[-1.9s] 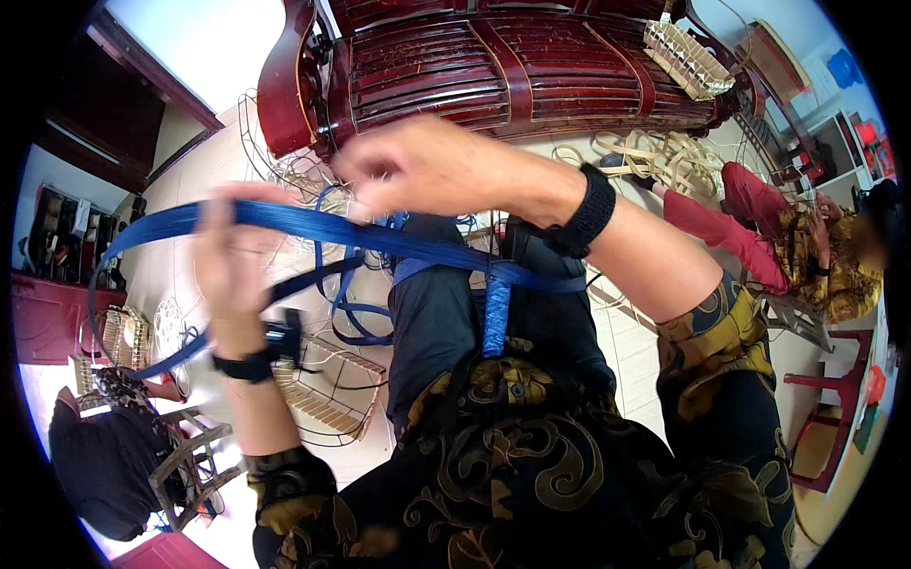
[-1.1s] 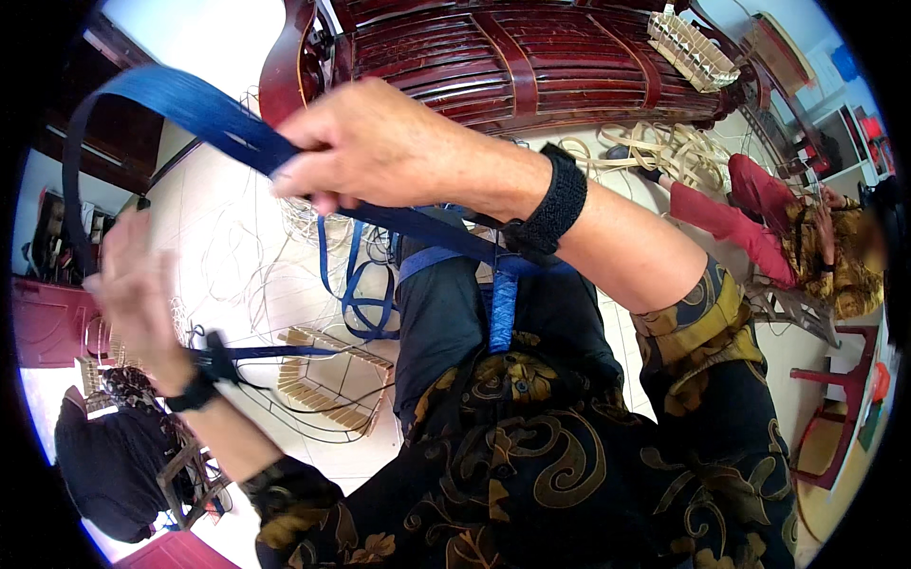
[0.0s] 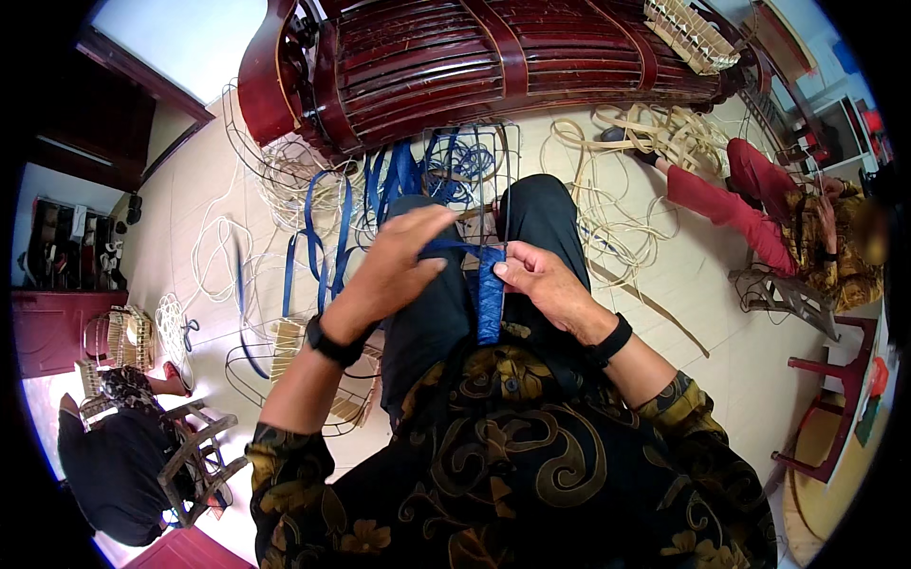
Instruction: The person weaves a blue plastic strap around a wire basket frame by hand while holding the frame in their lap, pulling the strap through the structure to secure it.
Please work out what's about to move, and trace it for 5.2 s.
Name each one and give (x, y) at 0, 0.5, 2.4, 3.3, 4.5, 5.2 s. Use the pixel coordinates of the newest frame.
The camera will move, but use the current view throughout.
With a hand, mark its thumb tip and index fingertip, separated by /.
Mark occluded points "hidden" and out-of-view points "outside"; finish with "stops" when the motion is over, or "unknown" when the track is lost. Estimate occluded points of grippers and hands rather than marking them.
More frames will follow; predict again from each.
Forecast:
long blue plastic strap: (444, 246) (453, 259) (461, 264) (462, 271) (391, 307) (388, 311)
wire basket frame with blue-wrapped handle: (491, 255) (482, 257) (485, 264) (481, 266) (490, 274) (490, 281)
left hand: (430, 259)/(442, 214) (447, 254)/(434, 265) (464, 277)/(454, 275) (460, 280)/(440, 286) (483, 264)/(472, 266) (470, 289)/(466, 286)
right hand: (496, 264)/(487, 265) (489, 273)/(493, 281) (491, 270)/(496, 279) (486, 284)/(502, 290) (490, 272)/(491, 287) (492, 287)/(500, 304)

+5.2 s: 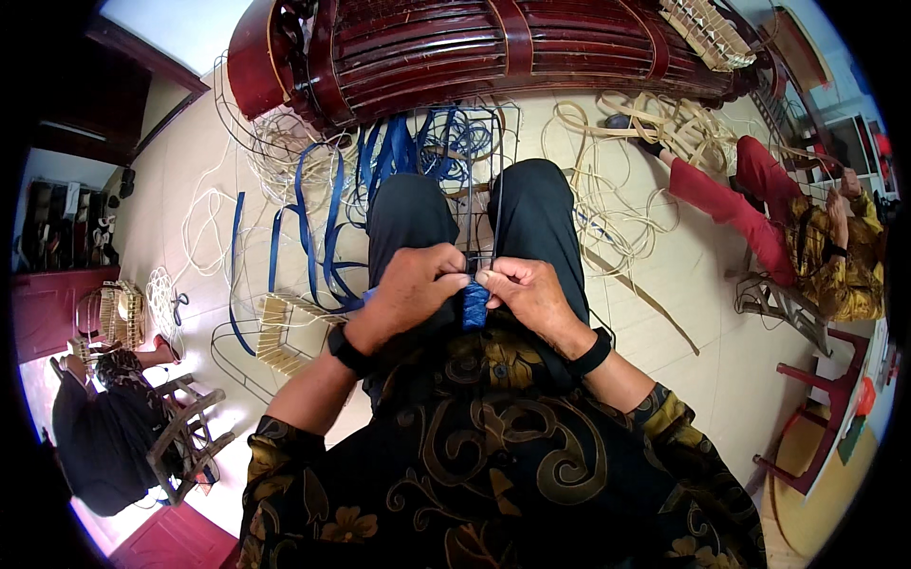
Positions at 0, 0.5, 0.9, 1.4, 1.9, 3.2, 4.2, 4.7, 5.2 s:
long blue plastic strap: (370, 294) (412, 269) (431, 286) (443, 299) (475, 262) (472, 256) (506, 234) (531, 225) (553, 223)
wire basket frame with blue-wrapped handle: (478, 267) (473, 262) (472, 261) (475, 263) (479, 262) (476, 258) (480, 238) (488, 233) (488, 231)
left hand: (457, 274)/(453, 271) (382, 261)/(379, 275) (403, 307)/(382, 321) (429, 307)/(429, 323) (473, 270)/(466, 254) (459, 268)/(459, 262) (470, 238)/(452, 244) (486, 226)/(489, 233) (493, 224)/(475, 243)
right hand: (479, 274)/(487, 291) (475, 268)/(482, 282) (470, 267)/(481, 279) (472, 266)/(487, 283) (480, 269)/(488, 280) (486, 255)/(478, 234) (536, 237)/(527, 225) (573, 239)/(568, 222) (610, 227)/(612, 222)

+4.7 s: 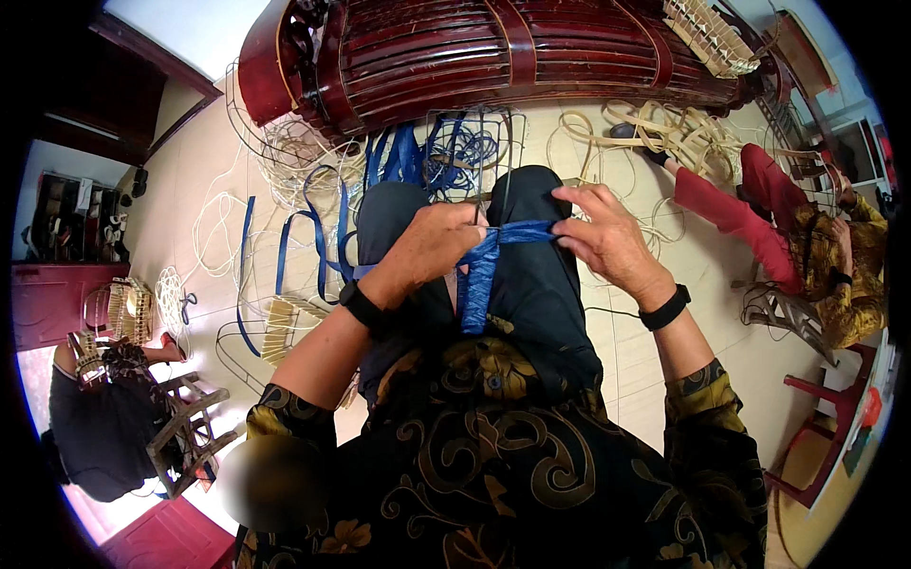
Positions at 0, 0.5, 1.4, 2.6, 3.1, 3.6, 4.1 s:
long blue plastic strap: (527, 232) (550, 230) (544, 228) (558, 223) (619, 250) (601, 236) (614, 242)
left hand: (482, 232)/(485, 239) (489, 230)/(472, 249) stops
right hand: (569, 246)/(563, 229) (607, 235)/(609, 229) (558, 261)/(566, 234) (588, 238)/(596, 219) (757, 286)/(765, 284) (509, 254)/(516, 242) (740, 275)/(750, 269)

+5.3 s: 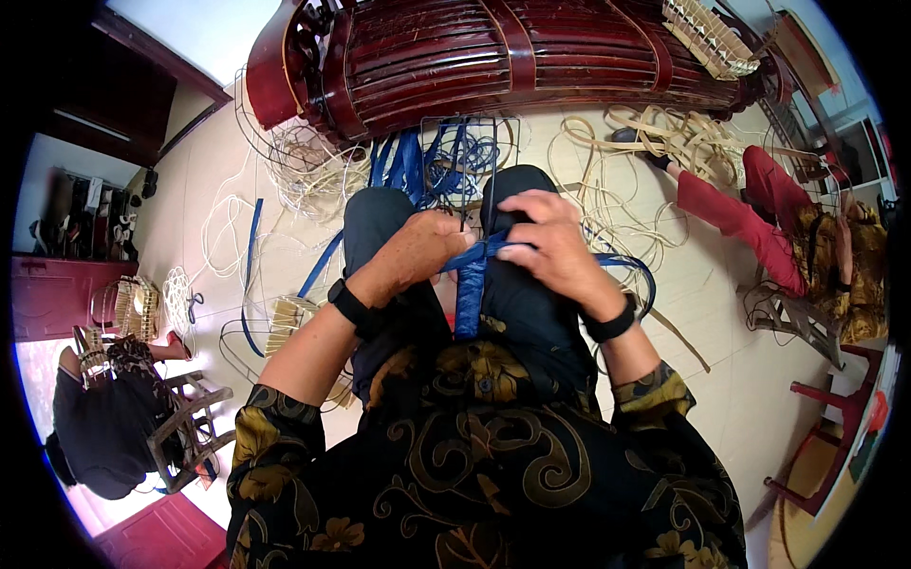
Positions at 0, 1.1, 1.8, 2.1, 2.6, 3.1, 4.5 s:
long blue plastic strap: (612, 262) (512, 237) (548, 227) (618, 259) (605, 248) (613, 251) (497, 238)
right hand: (508, 256)/(518, 244) (526, 255)/(534, 225) (590, 229)/(596, 225) (768, 305)/(771, 312) (508, 250)/(514, 241) (772, 310)/(780, 313) (511, 233)/(503, 202)

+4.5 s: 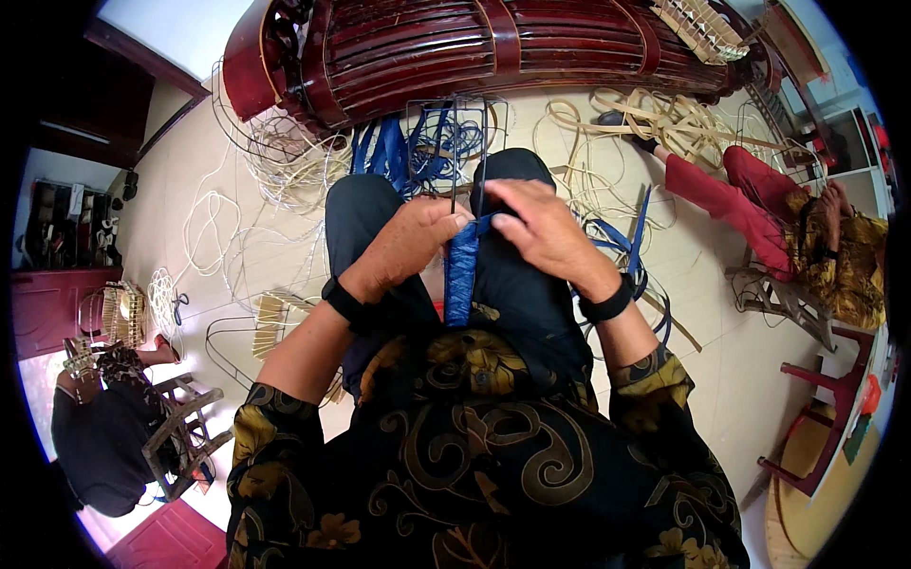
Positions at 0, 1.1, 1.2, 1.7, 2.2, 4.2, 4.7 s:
long blue plastic strap: (485, 223) (481, 183) (475, 183) (474, 186) (473, 170) stops
wire basket frame with blue-wrapped handle: (464, 225) (457, 192) (453, 192) (449, 190) (450, 182) (447, 172) (447, 174)
left hand: (463, 219)/(468, 238) (465, 212)/(475, 206) (464, 208)/(474, 201) (458, 204)/(468, 203) (454, 191)/(465, 192) (432, 172)/(456, 180) (453, 190)/(465, 188)
right hand: (500, 218)/(491, 186) (493, 185)/(498, 187) (483, 182)/(489, 184) (471, 178)/(474, 188) (470, 175)/(469, 182) (470, 164)/(487, 178) (468, 153)/(481, 173)

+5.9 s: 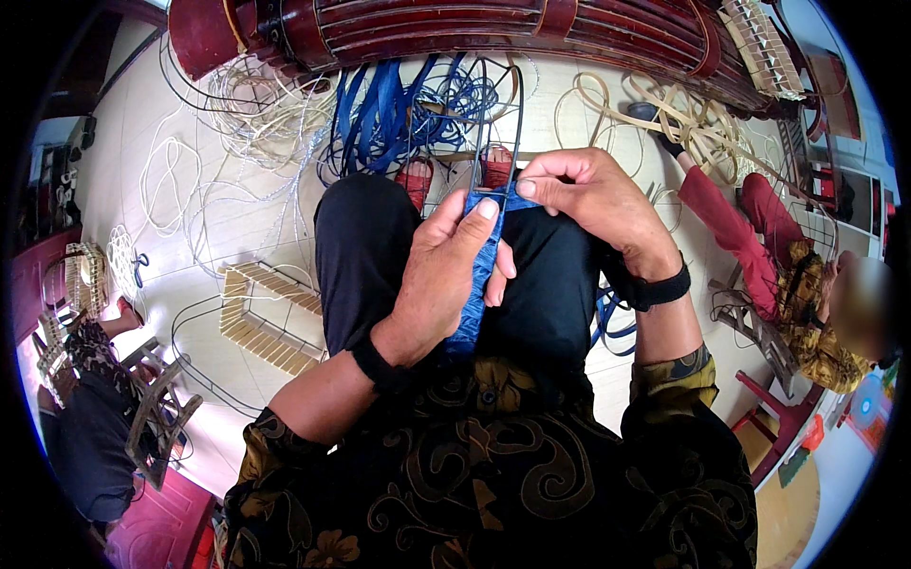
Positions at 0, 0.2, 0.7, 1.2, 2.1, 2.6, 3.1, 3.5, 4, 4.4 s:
long blue plastic strap: (518, 201) (518, 207) (521, 205) (528, 197) (495, 186) (515, 158) (501, 162) (497, 155) (518, 103) (479, 113)
wire basket frame with blue-wrapped handle: (487, 203) (488, 204) (491, 202) (489, 202) (492, 198) (495, 183) (498, 184) (500, 178) (494, 174) (491, 169)
left hand: (490, 207)/(508, 214) (491, 205)/(506, 217) (483, 199)/(499, 212) (493, 215)/(512, 220) (491, 206)/(500, 173) (499, 177)/(511, 186) (503, 178)/(513, 177) (508, 178)/(506, 141) (469, 155)/(493, 137) (468, 133)/(493, 140)
right hand: (520, 190)/(522, 197) (507, 187)/(506, 191) (512, 185)/(514, 191) (533, 186)/(547, 199) (489, 160)/(508, 184) (502, 179)/(504, 163) (536, 174)/(516, 154) (526, 143)/(522, 135) (495, 128)/(495, 118) (487, 128)/(496, 101)

